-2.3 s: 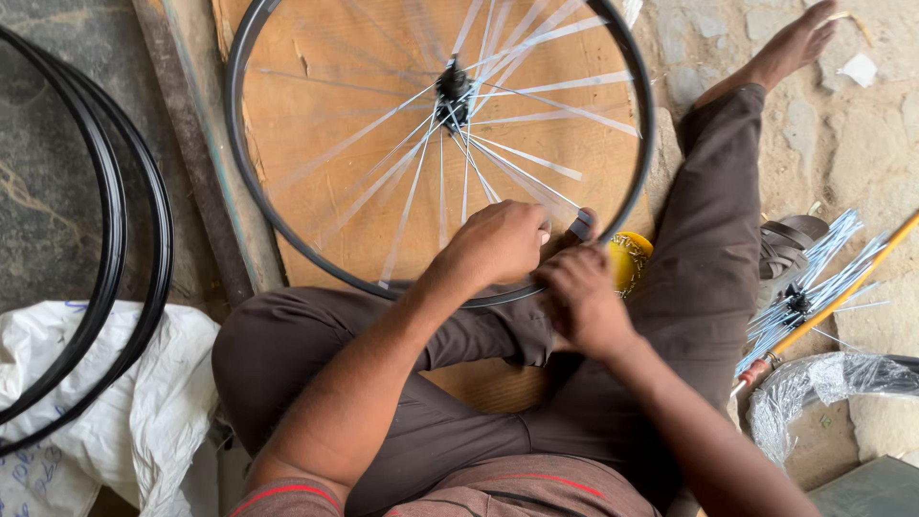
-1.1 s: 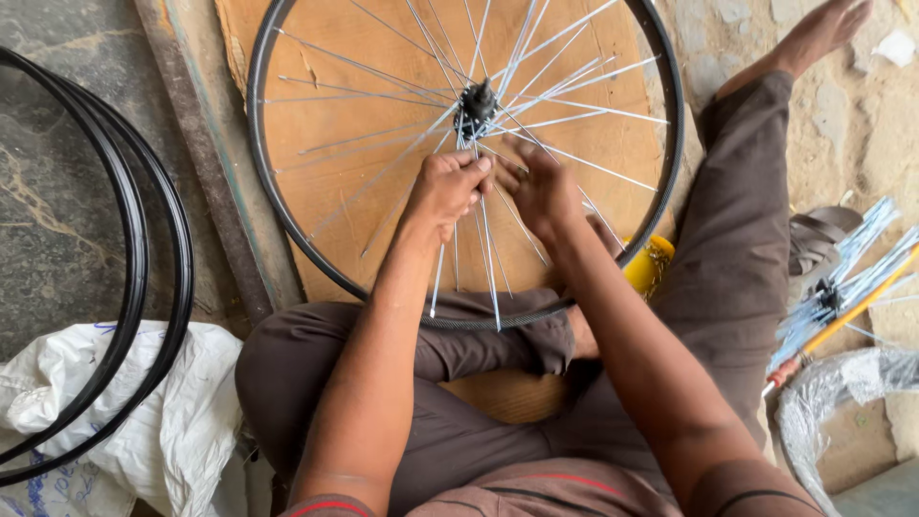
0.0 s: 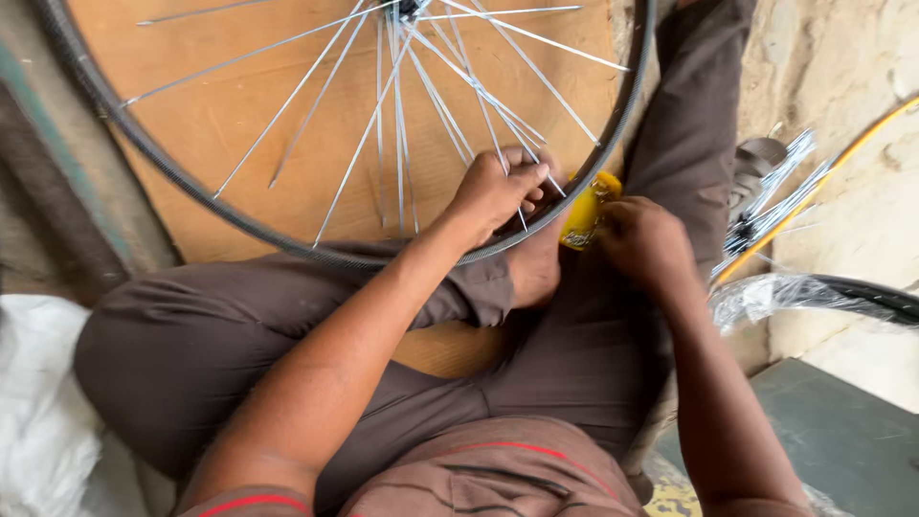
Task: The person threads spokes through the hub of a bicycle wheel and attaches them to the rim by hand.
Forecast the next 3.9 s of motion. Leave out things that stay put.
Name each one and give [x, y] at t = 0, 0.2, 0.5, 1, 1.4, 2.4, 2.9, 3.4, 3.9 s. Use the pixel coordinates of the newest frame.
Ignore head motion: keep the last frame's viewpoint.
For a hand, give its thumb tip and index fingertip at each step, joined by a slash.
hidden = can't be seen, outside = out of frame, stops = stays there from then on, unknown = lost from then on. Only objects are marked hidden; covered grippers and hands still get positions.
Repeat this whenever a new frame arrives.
black bicycle wheel with silver spokes: [406, 6] [393, 15] [362, 33] [379, 36] [388, 42] [386, 39] [387, 31] [389, 9] outside
left hand: [547, 167]/[553, 167] [555, 171]/[555, 169] [550, 152]/[551, 150] [543, 156]/[542, 156] [538, 163]/[544, 160] [540, 163]/[541, 156] [536, 154]/[538, 142] [551, 180]/[546, 175] [559, 195]/[544, 189]
right hand: [598, 225]/[601, 206] [570, 214]/[582, 214] [568, 209]/[571, 206] [568, 183]/[579, 183] [592, 192]/[581, 180] [572, 189]/[581, 176] [568, 192]/[570, 186] [567, 202]/[568, 161] [559, 227]/[573, 211]

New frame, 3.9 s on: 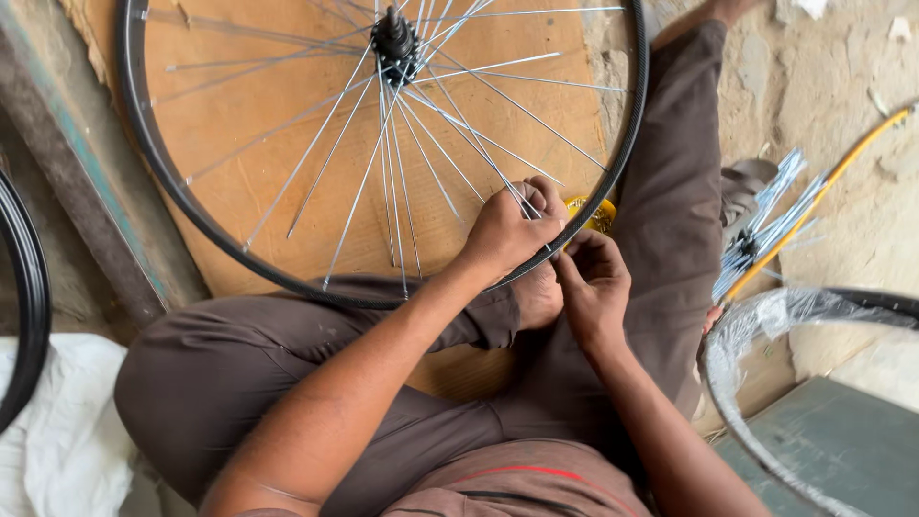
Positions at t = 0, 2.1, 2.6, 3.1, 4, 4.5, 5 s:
black bicycle wheel with silver spokes: [395, 46] [402, 26] [398, 38] [413, 32] [432, 42] [402, 30] [412, 37]
left hand: [553, 220]/[538, 214] [556, 219]/[535, 211] [546, 208]/[532, 200] [556, 215]/[544, 207] [562, 208]/[545, 191] [554, 214]/[526, 203] [558, 212]/[523, 191]

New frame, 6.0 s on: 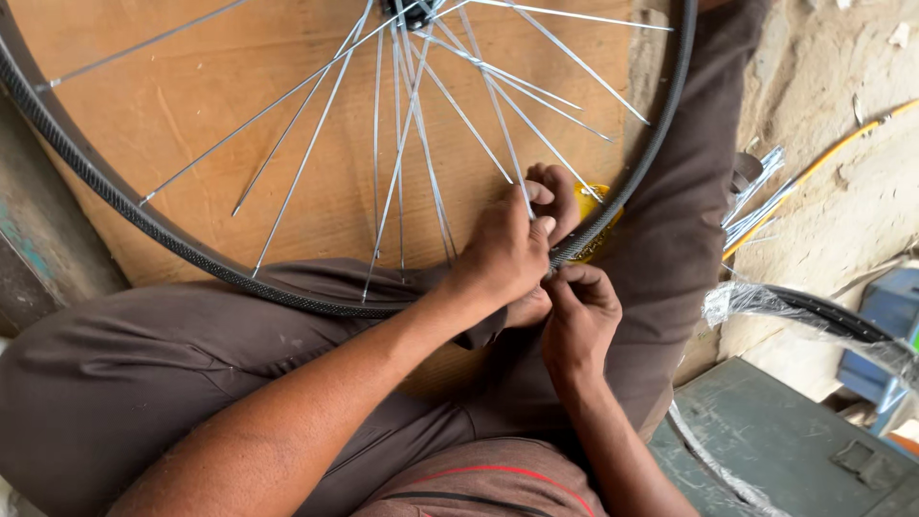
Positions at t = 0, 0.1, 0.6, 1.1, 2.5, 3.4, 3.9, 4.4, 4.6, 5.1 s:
black bicycle wheel with silver spokes: [411, 9] [408, 3] outside outside [434, 26] [451, 24] [438, 31] stops
left hand: [548, 217]/[540, 194] [544, 215]/[538, 194] [544, 219]/[539, 199] [551, 247]/[532, 215] [545, 263]/[525, 220] [528, 278]/[498, 266] [573, 252]/[577, 234] [552, 265]/[528, 267] [542, 273]/[523, 266] [564, 270]/[561, 244]
right hand: [555, 275]/[563, 272] [548, 275]/[559, 272] [542, 272]/[555, 271] [551, 277]/[565, 268] [654, 238]/[658, 232] [646, 236]/[647, 231] [596, 239]/[581, 240] [649, 213]/[615, 214] [641, 216]/[608, 215] [539, 299]/[531, 310]

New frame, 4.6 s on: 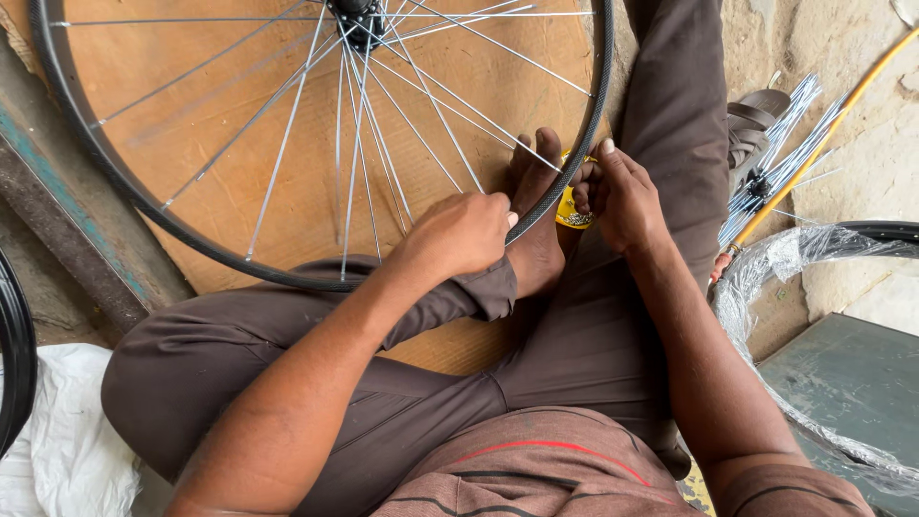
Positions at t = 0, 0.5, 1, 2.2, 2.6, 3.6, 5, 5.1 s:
black bicycle wheel with silver spokes: [358, 22] [350, 19] [363, 22] [363, 23] [359, 21] [369, 19] [340, 10] [346, 8]
left hand: [511, 221]/[495, 220] [529, 214]/[523, 190] [484, 238]/[456, 245] [494, 235]/[477, 238] [513, 227]/[500, 217] [520, 222]/[501, 229] [541, 220]/[526, 202] [543, 209]/[523, 196]
right hand: [610, 144]/[579, 153] [516, 249]/[513, 262] [619, 141]/[591, 142] [572, 169]/[561, 185] [527, 262]/[527, 277] [585, 177]/[577, 209] unknown

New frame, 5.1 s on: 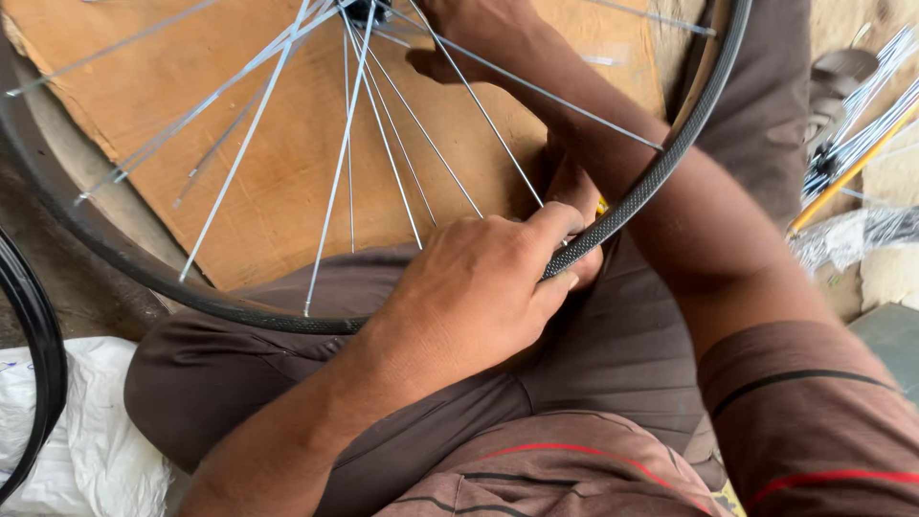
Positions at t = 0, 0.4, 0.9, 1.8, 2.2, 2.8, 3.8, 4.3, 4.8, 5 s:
black bicycle wheel with silver spokes: [362, 9] [382, 8] [368, 7] [375, 31] [353, 22] [473, 84] outside outside [408, 35] [409, 34]
left hand: [594, 267]/[569, 243] [573, 284]/[571, 237] [599, 281]/[577, 248] [584, 362]/[593, 331] [471, 160]/[440, 106] outside unknown

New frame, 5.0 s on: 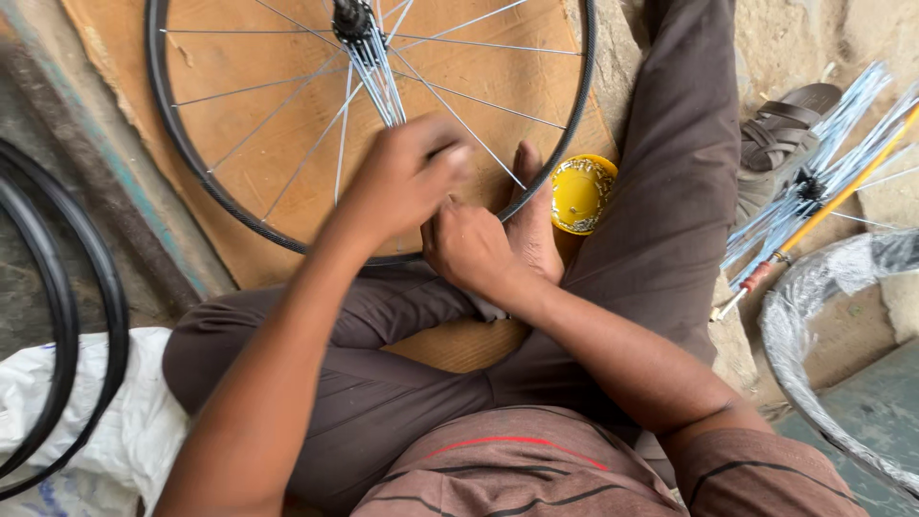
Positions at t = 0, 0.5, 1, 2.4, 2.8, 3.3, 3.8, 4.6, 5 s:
black bicycle wheel with silver spokes: [358, 29] [358, 36] [366, 41] [385, 41] [388, 48] [391, 59] [391, 69] [370, 33] [356, 81]
left hand: [459, 158]/[463, 155] [515, 205]/[505, 211] [526, 195]/[500, 205] [584, 9]/[585, 17] [592, 1]/[599, 36] [601, 20]/[607, 48] outside [492, 18]/[486, 26] [376, 242]/[380, 224]
right hand: [427, 221]/[440, 217] [417, 249]/[422, 240] [415, 253]/[414, 238] [417, 255]/[418, 252] [425, 280]/[425, 271] [431, 288]/[430, 274] [431, 286]/[431, 268] [430, 229]/[434, 205] [418, 205]/[427, 198]

